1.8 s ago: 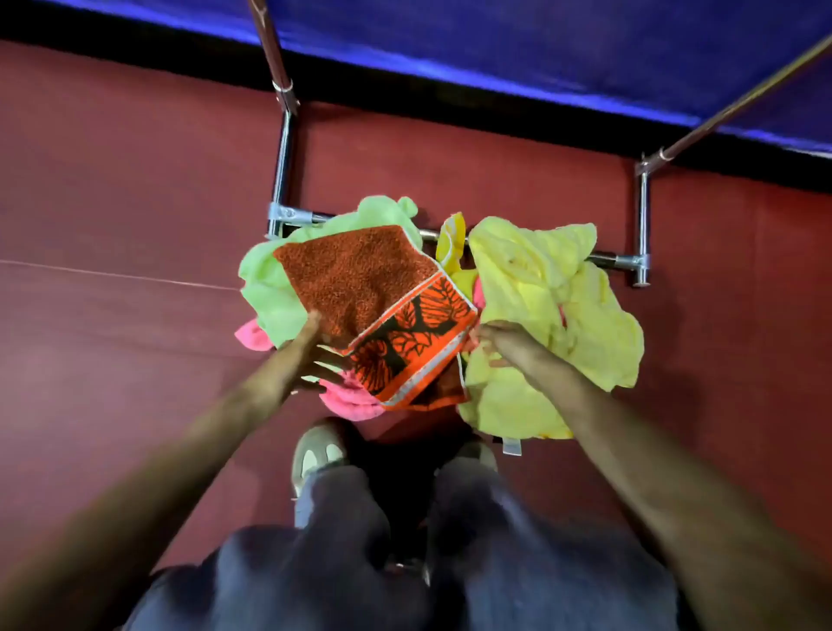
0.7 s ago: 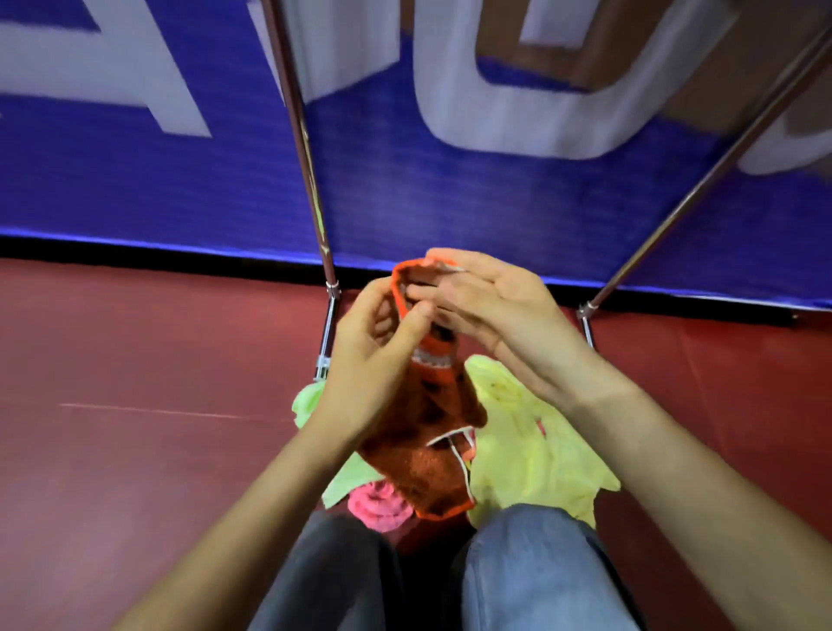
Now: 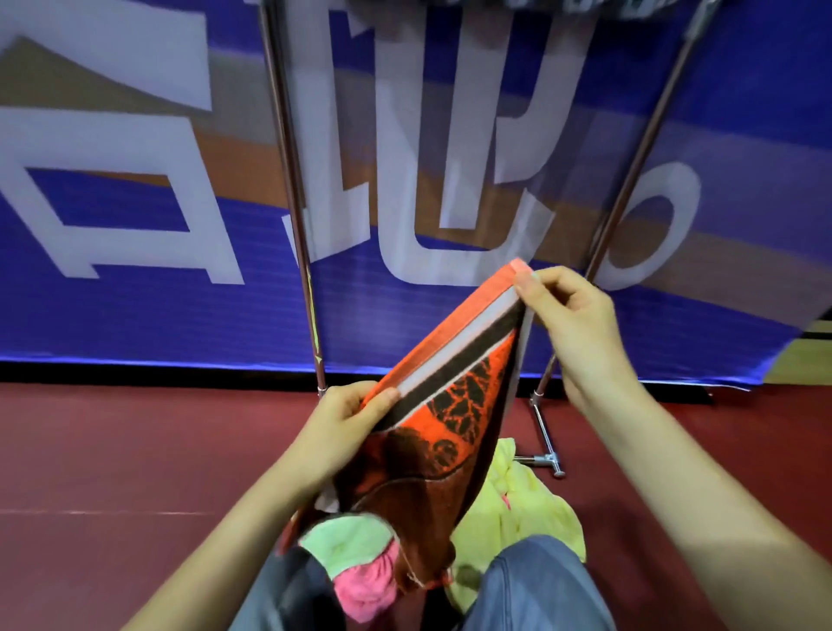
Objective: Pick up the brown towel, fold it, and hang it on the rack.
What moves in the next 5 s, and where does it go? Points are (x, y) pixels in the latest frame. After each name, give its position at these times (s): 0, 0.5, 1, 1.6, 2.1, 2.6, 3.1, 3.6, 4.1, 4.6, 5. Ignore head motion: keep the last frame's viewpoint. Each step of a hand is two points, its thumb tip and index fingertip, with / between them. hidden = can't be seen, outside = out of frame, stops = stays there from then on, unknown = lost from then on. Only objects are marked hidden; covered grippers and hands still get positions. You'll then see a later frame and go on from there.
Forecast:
brown towel with orange leaf border: (426, 442) (489, 448) (450, 570) (399, 628) (397, 583) (461, 467) (425, 486) (406, 585) (348, 559) (351, 610) (351, 540)
left hand: (397, 387)/(383, 418) (302, 395)/(305, 420) (407, 376)/(421, 411) (387, 453)/(408, 482) (344, 461)/(338, 477) (309, 222)/(317, 245) (311, 256)/(328, 282) (370, 340)/(416, 365) (302, 342)/(348, 346) (355, 390)/(346, 376) (298, 246)/(302, 287)
right hand: (518, 266)/(518, 286) (684, 225)/(676, 258) (471, 375)/(467, 403) (439, 453)/(391, 450) (473, 475)/(488, 492) (554, 217)/(569, 192) (530, 250)/(566, 268) (415, 311)/(382, 348) (406, 383)/(399, 340) (345, 409)/(333, 418) (385, 519)/(367, 500)

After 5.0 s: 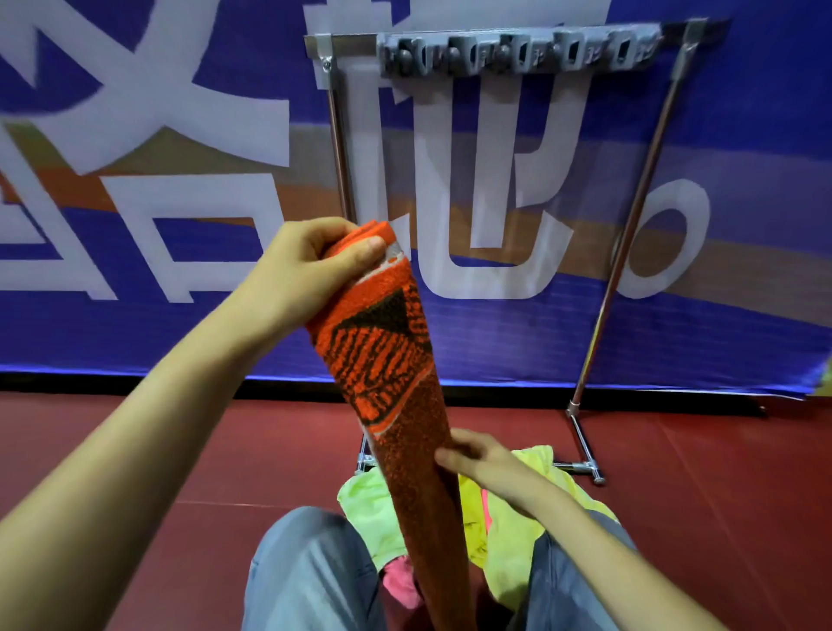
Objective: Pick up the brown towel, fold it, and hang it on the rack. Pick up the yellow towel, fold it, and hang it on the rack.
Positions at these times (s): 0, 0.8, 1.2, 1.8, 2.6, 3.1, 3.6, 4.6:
brown towel with orange leaf border: (410, 436) (456, 483) (472, 483) (448, 323) (365, 92) (365, 79) (391, 107) hidden
left hand: (382, 237)/(385, 258) (335, 395)/(326, 410) (448, 312)/(471, 355) (433, 214)/(468, 254) (358, 117)/(387, 137) (356, 8)/(381, 25) (380, 91)/(406, 105) (425, 409)/(437, 425)
right hand: (431, 448)/(417, 438) (453, 424)/(448, 439) (436, 369)/(428, 393) (450, 253)/(421, 258) (407, 130)/(384, 145) (392, 35)/(379, 51) (410, 76)/(391, 93) (502, 439)/(495, 444)

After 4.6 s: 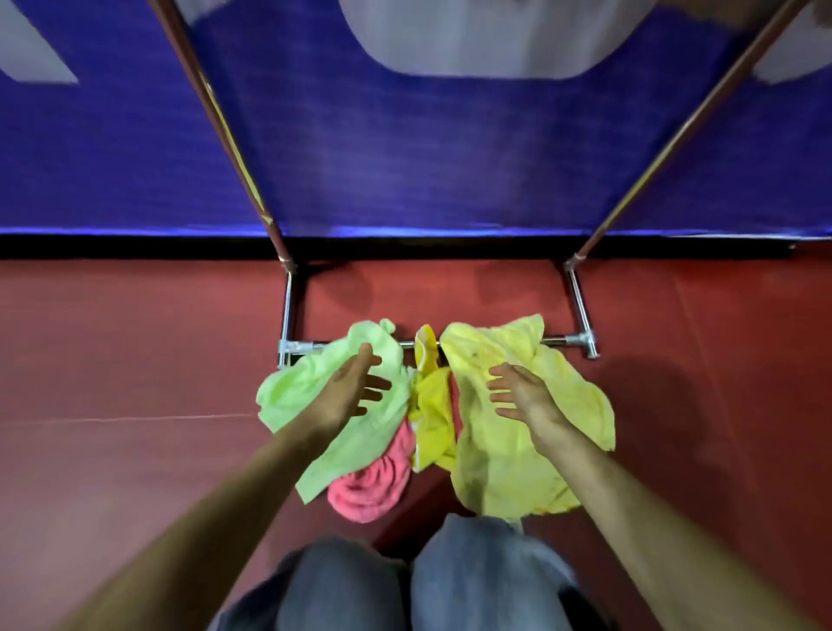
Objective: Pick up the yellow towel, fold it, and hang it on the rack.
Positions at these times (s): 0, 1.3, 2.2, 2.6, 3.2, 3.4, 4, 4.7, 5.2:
plain pale yellow towel: (504, 423) (477, 401) hidden hidden hidden hidden hidden hidden hidden
left hand: (363, 332)/(387, 350) (405, 352)/(422, 366) unknown
right hand: (497, 362)/(484, 368) (493, 343)/(481, 341) (689, 262)/(571, 276) unknown

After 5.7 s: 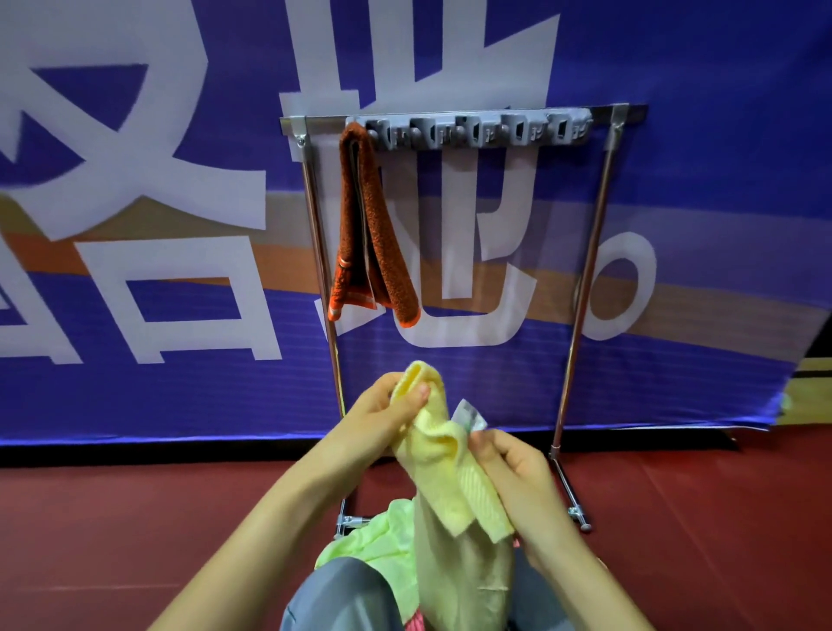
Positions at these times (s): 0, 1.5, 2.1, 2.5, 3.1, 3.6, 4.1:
plain pale yellow towel: (452, 494) (461, 519) (451, 493) (465, 477) (439, 550) (426, 555) (432, 563)
left hand: (432, 383)/(439, 385) (434, 494)/(429, 455) (331, 477)/(316, 478) (319, 417)/(320, 433) (437, 411)/(451, 428) (413, 451)/(430, 457) (394, 449)/(408, 469)
right hand: (469, 435)/(462, 468) (542, 386)/(538, 402) (593, 310)/(591, 327) (599, 317)/(596, 328) (438, 411)/(428, 424) (453, 428)/(419, 447) (454, 483)/(440, 501)

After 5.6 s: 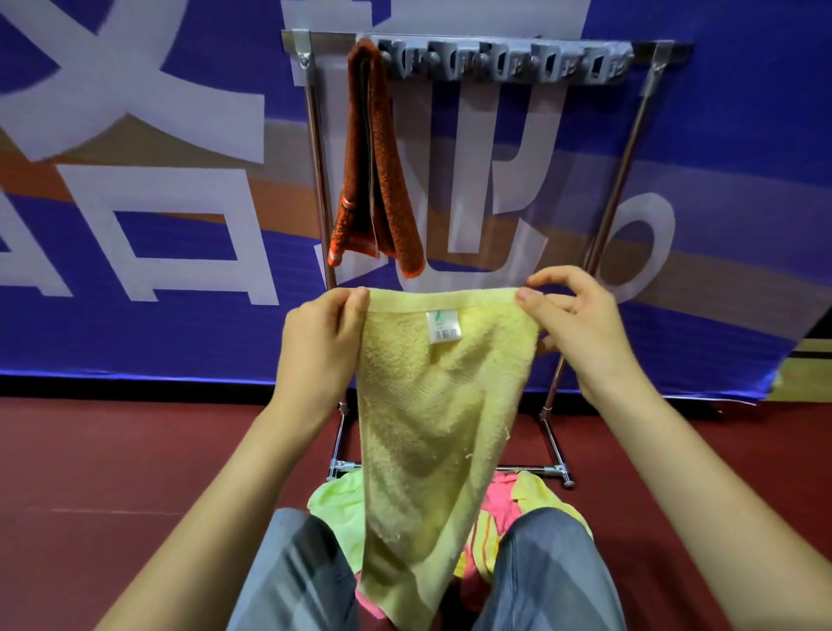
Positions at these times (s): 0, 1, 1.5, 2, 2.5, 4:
plain pale yellow towel: (435, 436) (421, 477) (419, 466) (433, 458) (423, 474) (443, 468)
left hand: (358, 280)/(370, 308) (412, 334)/(426, 337) (413, 347)/(426, 350) (407, 323)/(414, 335) (440, 345)/(432, 361) (442, 329)/(464, 370)
right hand: (516, 287)/(526, 282) (471, 311)/(418, 322) (443, 365)/(442, 344) (457, 340)/(443, 351) (411, 371)/(447, 396) (426, 374)/(418, 385)

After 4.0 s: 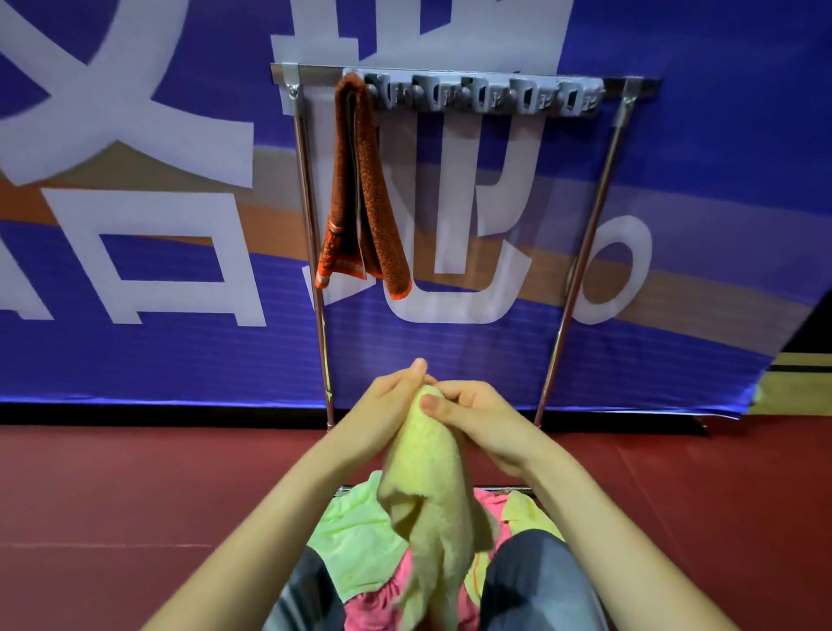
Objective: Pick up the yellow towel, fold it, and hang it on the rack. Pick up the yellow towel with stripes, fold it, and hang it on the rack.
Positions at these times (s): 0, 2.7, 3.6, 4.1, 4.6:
plain pale yellow towel: (429, 494) hidden (409, 175) (411, 193) (412, 210)

